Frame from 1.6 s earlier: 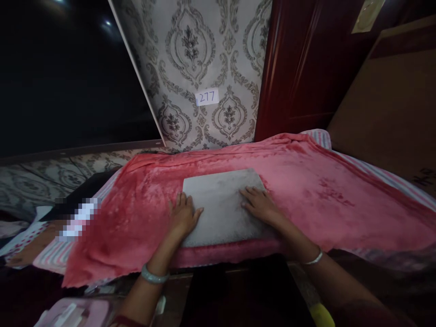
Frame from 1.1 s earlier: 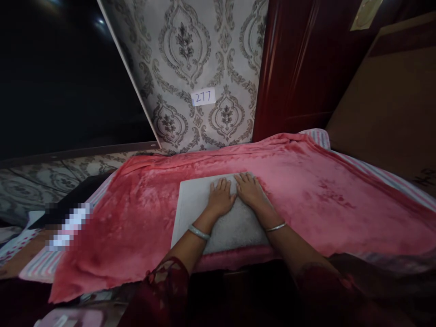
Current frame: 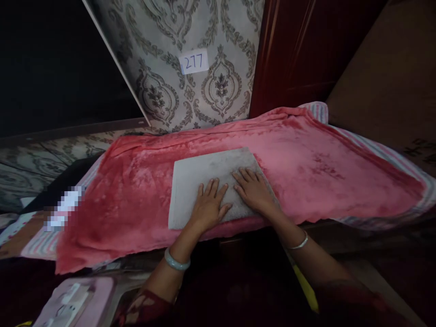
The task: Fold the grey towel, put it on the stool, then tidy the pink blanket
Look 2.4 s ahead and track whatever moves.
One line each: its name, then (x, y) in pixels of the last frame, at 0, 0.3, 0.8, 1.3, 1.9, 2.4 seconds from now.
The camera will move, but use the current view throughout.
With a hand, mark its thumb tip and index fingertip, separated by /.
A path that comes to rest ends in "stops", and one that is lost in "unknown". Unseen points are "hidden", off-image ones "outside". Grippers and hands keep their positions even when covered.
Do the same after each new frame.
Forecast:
grey towel: (217, 187) (217, 187) (217, 189) (218, 185) (235, 191) (229, 186)
left hand: (230, 206)/(228, 186) (207, 197)/(201, 183) (179, 182)/(177, 179) unknown
right hand: (235, 186)/(232, 174) (243, 182)/(243, 169) (259, 176)/(259, 168) (256, 162)/(249, 155) (292, 174)/(298, 165) (279, 202)/(275, 195)

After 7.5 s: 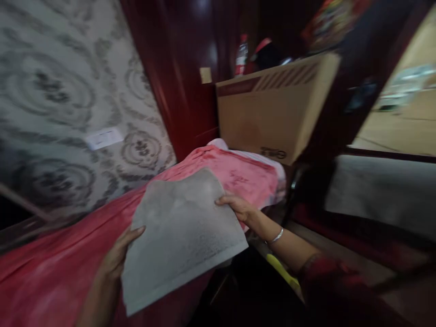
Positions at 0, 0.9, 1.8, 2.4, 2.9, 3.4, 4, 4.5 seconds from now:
grey towel: (181, 234) outside (410, 189) stops
left hand: (149, 231)/(152, 221) (375, 149)/(371, 141) (400, 150)/(389, 123) (416, 184)/(404, 144) (406, 182)/(407, 141) (372, 180)/(386, 142) (304, 189)/(306, 161) (187, 229)/(184, 213)
right hand: (217, 205)/(210, 196) outside outside outside outside outside outside (314, 220)/(295, 195)

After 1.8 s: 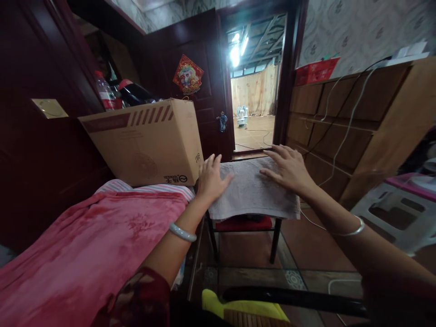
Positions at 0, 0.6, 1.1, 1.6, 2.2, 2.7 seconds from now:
left hand: (230, 173)/(220, 155) (244, 192)/(233, 166) (241, 192)/(233, 164) (229, 195)/(226, 166) (198, 221)/(191, 193) outside
right hand: (260, 168)/(262, 151) (255, 186)/(251, 162) (257, 188)/(252, 159) (270, 190)/(266, 159) (272, 190)/(270, 161) (198, 266)/(180, 245)

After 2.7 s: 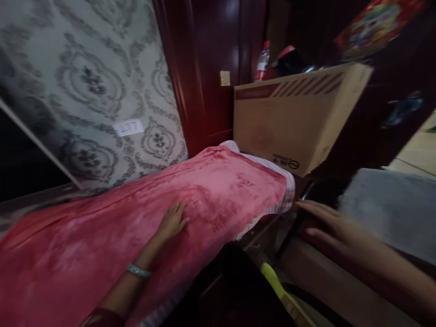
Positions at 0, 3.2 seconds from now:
pink blanket: (150, 234) (177, 219)
left hand: (185, 219)/(185, 204) outside

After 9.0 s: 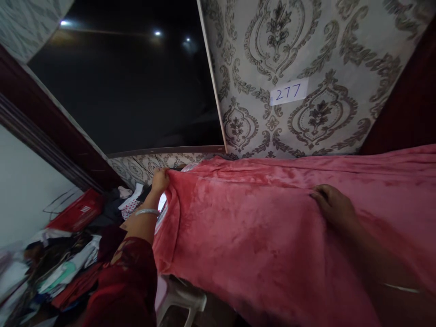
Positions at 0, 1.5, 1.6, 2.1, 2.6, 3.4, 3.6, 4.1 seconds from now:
pink blanket: (320, 236) outside outside outside (320, 247) (306, 227) (304, 226) (302, 225)
left hand: (166, 175)/(170, 170) (159, 138)/(156, 135) (142, 121)/(136, 118) (109, 103)/(105, 97) (170, 157)/(165, 156) (307, 207)/(310, 208) (300, 218)/(298, 220) (309, 224)/(298, 219)

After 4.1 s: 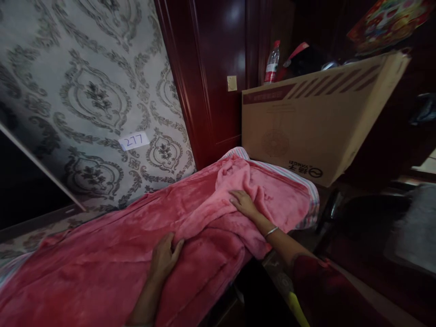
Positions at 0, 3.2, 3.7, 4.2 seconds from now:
pink blanket: (181, 243) hidden (201, 203) (199, 208)

